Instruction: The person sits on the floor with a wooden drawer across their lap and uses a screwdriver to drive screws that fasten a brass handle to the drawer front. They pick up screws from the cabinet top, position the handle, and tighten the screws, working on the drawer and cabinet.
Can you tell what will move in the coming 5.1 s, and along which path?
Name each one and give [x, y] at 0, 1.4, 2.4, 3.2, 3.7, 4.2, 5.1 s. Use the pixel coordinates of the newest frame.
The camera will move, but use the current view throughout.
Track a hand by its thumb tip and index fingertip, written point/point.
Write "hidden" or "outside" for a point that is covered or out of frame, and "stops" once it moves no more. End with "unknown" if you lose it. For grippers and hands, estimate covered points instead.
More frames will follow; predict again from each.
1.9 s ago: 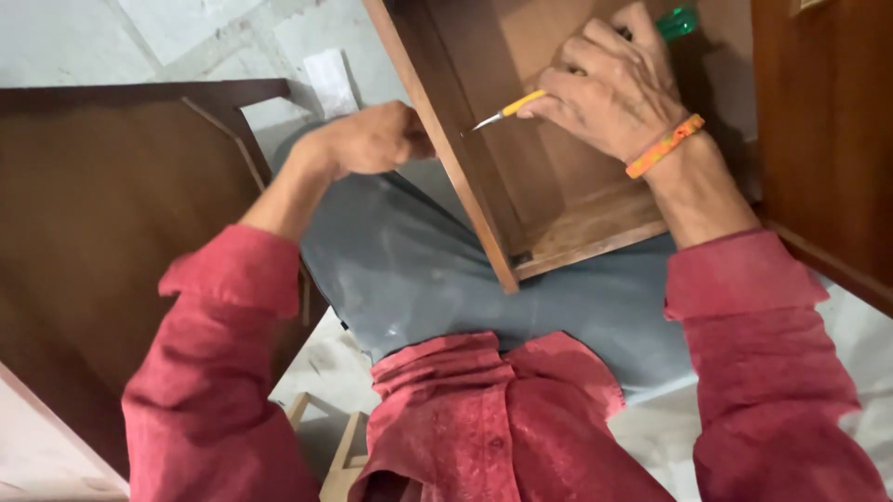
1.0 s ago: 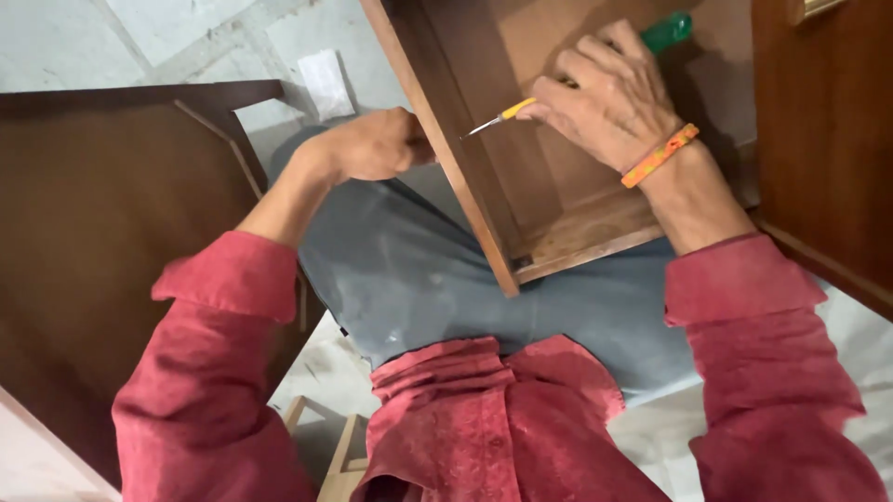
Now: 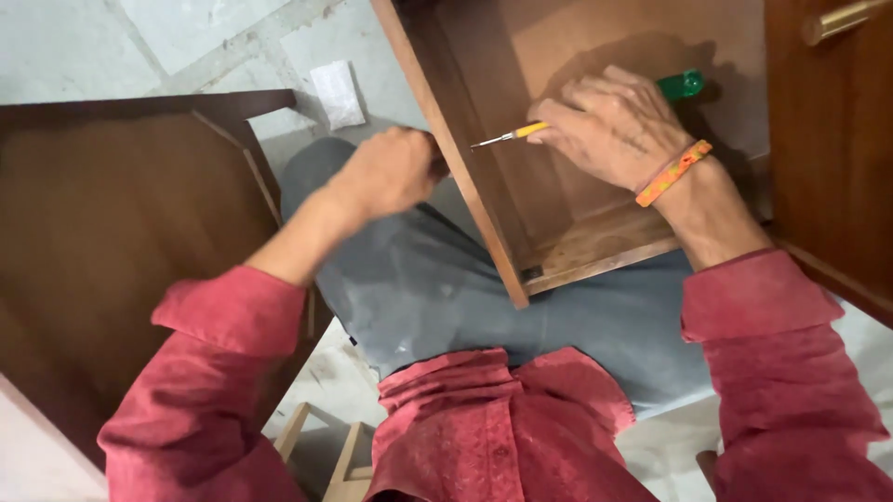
yellow screwdriver with green handle: [586, 114] [588, 103] [597, 126] [558, 112] [543, 147] [587, 119] [588, 122]
silver screw: [473, 146] [473, 146] [473, 146] [473, 146] [473, 146] [473, 146] [493, 141]
left hand: [431, 169]/[426, 159] [436, 168]/[426, 165] [453, 184]/[454, 141] [460, 173]/[456, 162] [438, 180]/[441, 183] [382, 152]/[393, 151] [447, 168]/[445, 164]
right hand: [532, 139]/[547, 125] [526, 135]/[543, 124] [535, 140]/[558, 138] [568, 129]/[593, 92] [575, 167]/[575, 126] [618, 133]/[611, 120] [614, 132]/[607, 123]

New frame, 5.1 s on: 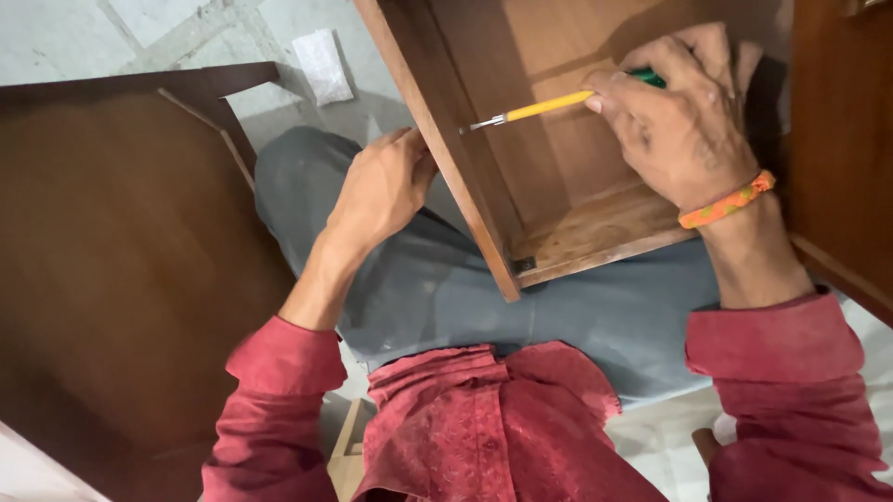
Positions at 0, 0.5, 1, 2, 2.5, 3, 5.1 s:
brass handle: hidden hidden [411, 158] hidden hidden [419, 140] hidden
left hand: [429, 151]/[427, 146] [427, 157]/[430, 143] [418, 152]/[417, 150] [415, 162]/[422, 149] [421, 155]/[428, 135] [425, 149]/[423, 141] [430, 152]/[443, 128]
right hand: [608, 108]/[599, 98] [606, 106]/[599, 95] [604, 105]/[602, 82] [578, 101]/[625, 76] [582, 108]/[618, 71] [596, 94]/[612, 69] unknown

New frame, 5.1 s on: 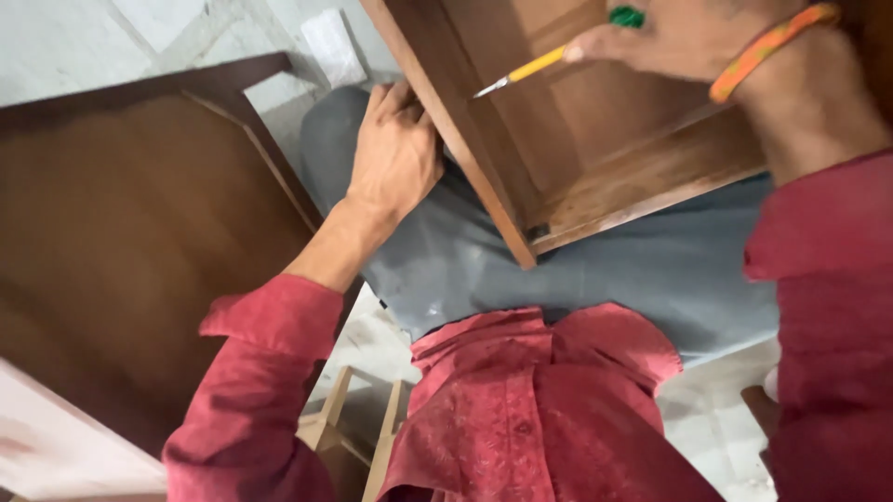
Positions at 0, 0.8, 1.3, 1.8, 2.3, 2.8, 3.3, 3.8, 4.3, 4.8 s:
yellow screwdriver with green handle: hidden [578, 35] [579, 37] [581, 44] [582, 45] [573, 84] [725, 261] [702, 292] [679, 296] [735, 326]
wooden drawer: [572, 98] [572, 98] [572, 98] [572, 98] [572, 98] [572, 98] [597, 35] [637, 25] [675, 60] [764, 215]
wooden drawer: outside outside outside outside outside outside outside outside outside [775, 50]
brass handle: hidden [416, 135] hidden hidden hidden hidden hidden [511, 57] outside outside
left hand: [425, 141]/[435, 115] [409, 143]/[422, 118] [413, 151]/[428, 123] [418, 151]/[432, 119] [420, 145]/[437, 114] [420, 157]/[430, 127] [426, 137]/[430, 119] [504, 75]/[506, 55] [646, 2]/outside [792, 36]/[711, 13]

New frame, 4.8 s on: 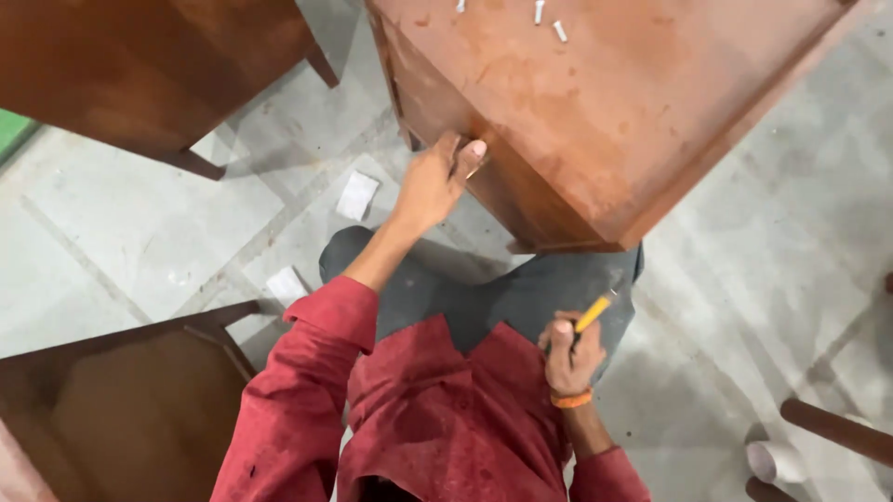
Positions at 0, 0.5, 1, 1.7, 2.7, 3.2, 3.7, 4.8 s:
yellow screwdriver with green handle: [590, 315] [594, 301] [587, 293] [583, 284] [578, 281] [576, 283] [577, 286] [623, 297]
wooden drawer: [481, 153] [455, 138] [481, 133] stops
silver screw: [460, 6] [460, 6] [460, 6] hidden hidden outside hidden hidden
silver screw: [539, 13] [539, 13] [539, 13] hidden hidden outside hidden hidden
silver screw: [560, 31] [560, 31] [560, 31] [560, 31] [560, 31] [560, 31] [545, 3] hidden
left hand: [476, 143]/[461, 154] [441, 161]/[436, 171] [468, 131]/[458, 136] outside [532, 25]/outside outside outside [418, 191]/[437, 196]
right hand: [568, 319]/[565, 313] [570, 305]/[563, 308] [561, 301]/[557, 305] [557, 291]/[552, 296] [552, 289]/[549, 298] [551, 289]/[549, 297] [551, 291]/[549, 298] [601, 297]/[590, 300]

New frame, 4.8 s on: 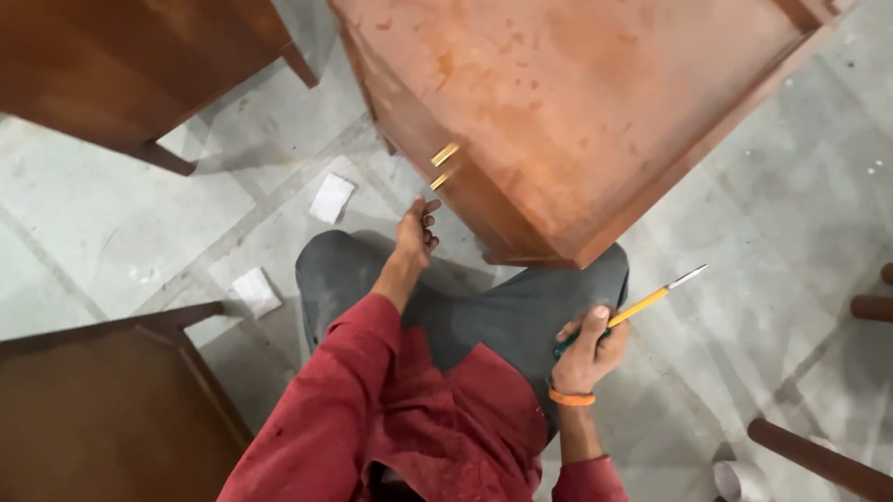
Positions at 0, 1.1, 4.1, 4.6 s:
yellow screwdriver with green handle: [628, 312] [631, 323] [574, 6] [558, 32]
left hand: [419, 198]/[439, 204] [390, 213]/[428, 224] unknown
right hand: [605, 312]/[594, 314] [590, 316]/[595, 318] [586, 37]/[587, 27] unknown

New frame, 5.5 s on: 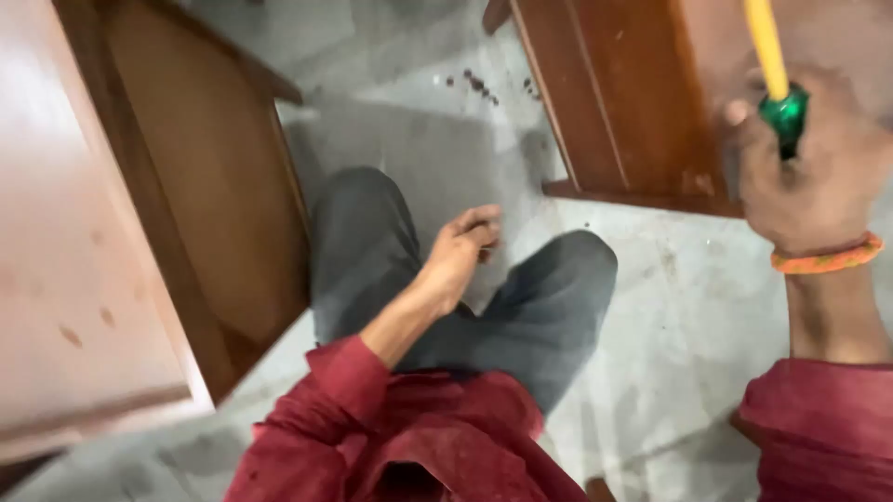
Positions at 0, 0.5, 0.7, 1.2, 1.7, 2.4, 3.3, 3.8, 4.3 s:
yellow screwdriver with green handle: [770, 63] [812, 140] [809, 160] [789, 166] [794, 170] [801, 181] [825, 185] [818, 178] [802, 177]
silver screw: hidden hidden hidden [633, 97] [642, 92] [654, 94] [676, 91] hidden hidden
left hand: [493, 229]/[501, 217] [593, 114]/[618, 101] [593, 104]/[610, 96] [625, 96]/[635, 89] [628, 95]/[640, 86] [637, 96]/[650, 87] [664, 85]/[670, 84] [672, 88]/[663, 98] [672, 85]/[658, 91]
right hand: [747, 132]/[773, 107] [761, 187]/[793, 195] [768, 197]/[807, 195] [762, 205]/[804, 207] [778, 204]/[817, 209] [797, 220]/[835, 220] [815, 229]/[851, 230] [811, 215]/[844, 218] [793, 215]/[827, 220]

